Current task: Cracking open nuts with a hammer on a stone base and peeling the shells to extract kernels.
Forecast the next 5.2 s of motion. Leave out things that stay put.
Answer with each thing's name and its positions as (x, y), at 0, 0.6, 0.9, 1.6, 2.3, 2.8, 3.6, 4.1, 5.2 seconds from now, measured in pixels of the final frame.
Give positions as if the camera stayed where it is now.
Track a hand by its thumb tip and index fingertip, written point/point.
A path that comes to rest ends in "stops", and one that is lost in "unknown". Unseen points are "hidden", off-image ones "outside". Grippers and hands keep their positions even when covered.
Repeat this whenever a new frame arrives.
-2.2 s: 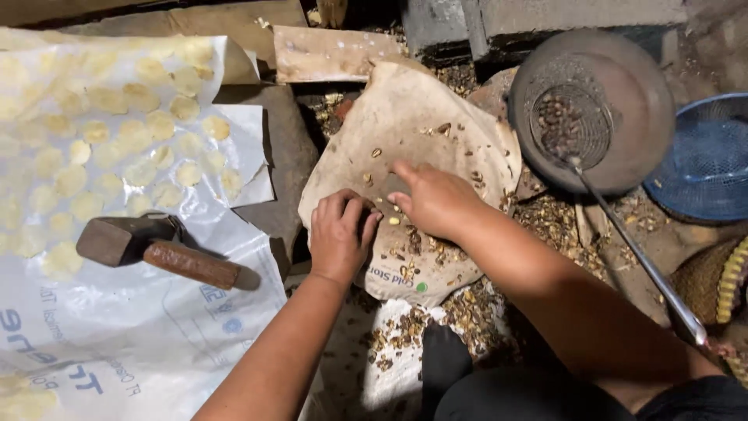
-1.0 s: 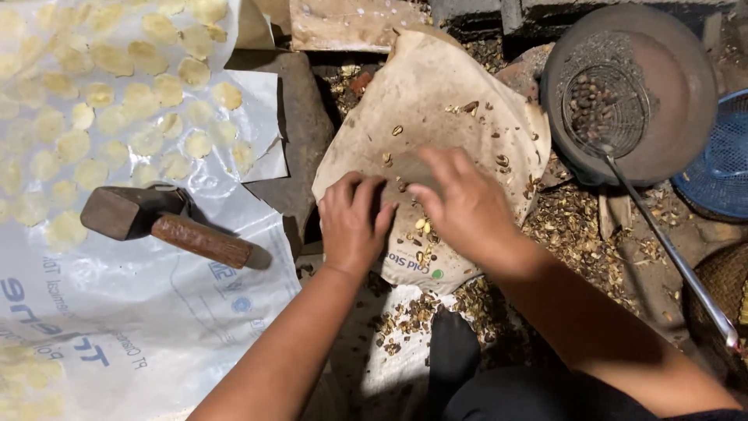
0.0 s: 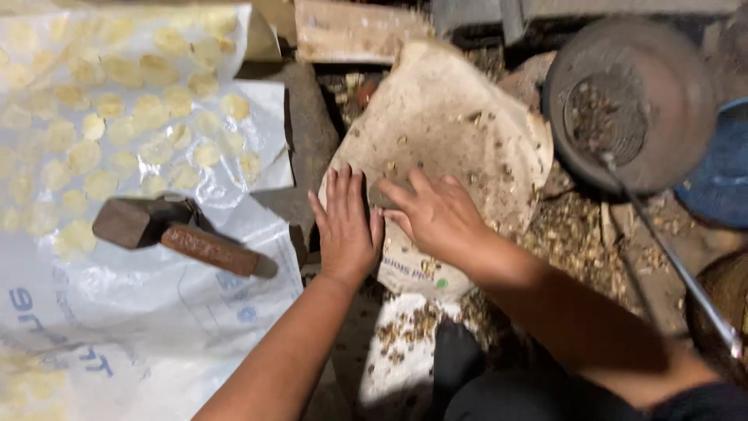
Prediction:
round grey stone: (392, 194) (465, 138) stops
hammer with wooden handle: (169, 234) (169, 234) (169, 234) (169, 234) (169, 234) (169, 234) (168, 214) (280, 92) (248, 116)
handful of pale nut kernels: hidden hidden hidden (402, 195) (419, 238) (376, 235) hidden hidden hidden
left hand: (382, 208)/(360, 171) (403, 209)/(398, 178) (413, 201)/(415, 193) (395, 192)/(408, 186) (411, 217)/(434, 216) (379, 222)/(389, 207) outside (273, 117)/(277, 113) (210, 161)/(219, 152)
right hand: (392, 208)/(384, 176) (447, 205)/(441, 195) (443, 223)/(442, 214) (437, 246)/(435, 239) (458, 238)/(443, 227) (494, 264)/(481, 241) (166, 239)/(196, 209) (280, 123)/(307, 134) (239, 143)/(275, 132)

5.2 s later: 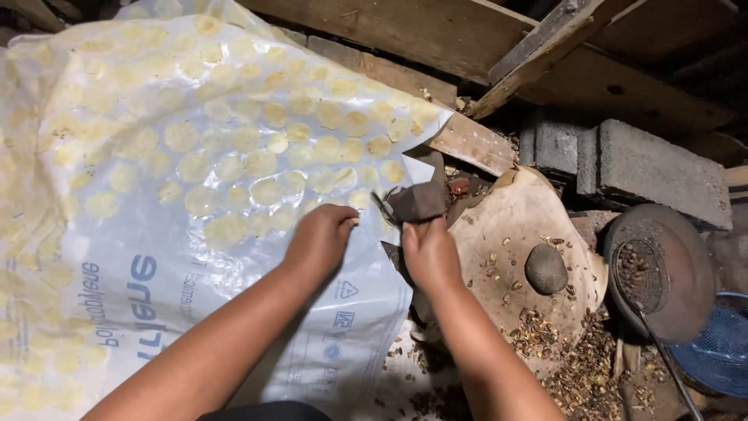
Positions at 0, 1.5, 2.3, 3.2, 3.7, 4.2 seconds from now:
hammer with wooden handle: (418, 208) (363, 243) (376, 238) (350, 223) (334, 220) (347, 209)
left hand: (351, 223)/(358, 217) (289, 217)/(301, 206) (293, 243)/(291, 231) (267, 222)/(250, 192) (261, 223)/(250, 193) (263, 216)/(252, 186)
right hand: (401, 226)/(425, 225) (356, 267)/(379, 260) (369, 262)/(394, 256) (347, 247)/(371, 239) (333, 243)/(360, 232) (341, 242)/(368, 238)

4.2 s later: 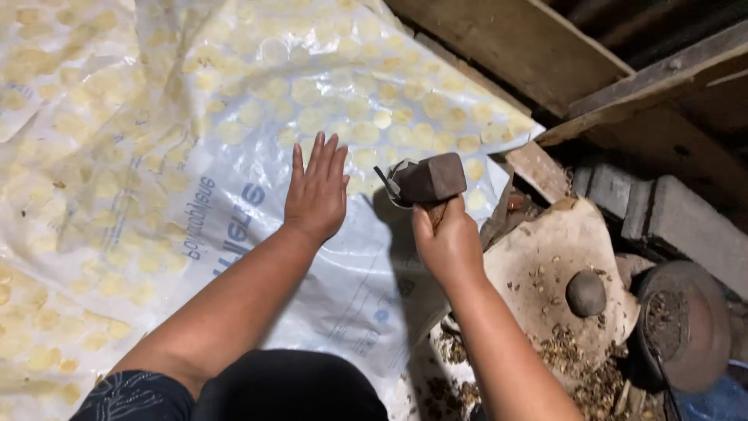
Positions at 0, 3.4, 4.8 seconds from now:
hammer with wooden handle: (430, 187) (571, 264) (571, 264)
long-handled wire strainer with nuts: (665, 325) (665, 325) (682, 289)
left hand: (346, 179)/(343, 151) outside/(603, 418) (716, 418)/outside
right hand: (411, 218)/(433, 222) outside outside

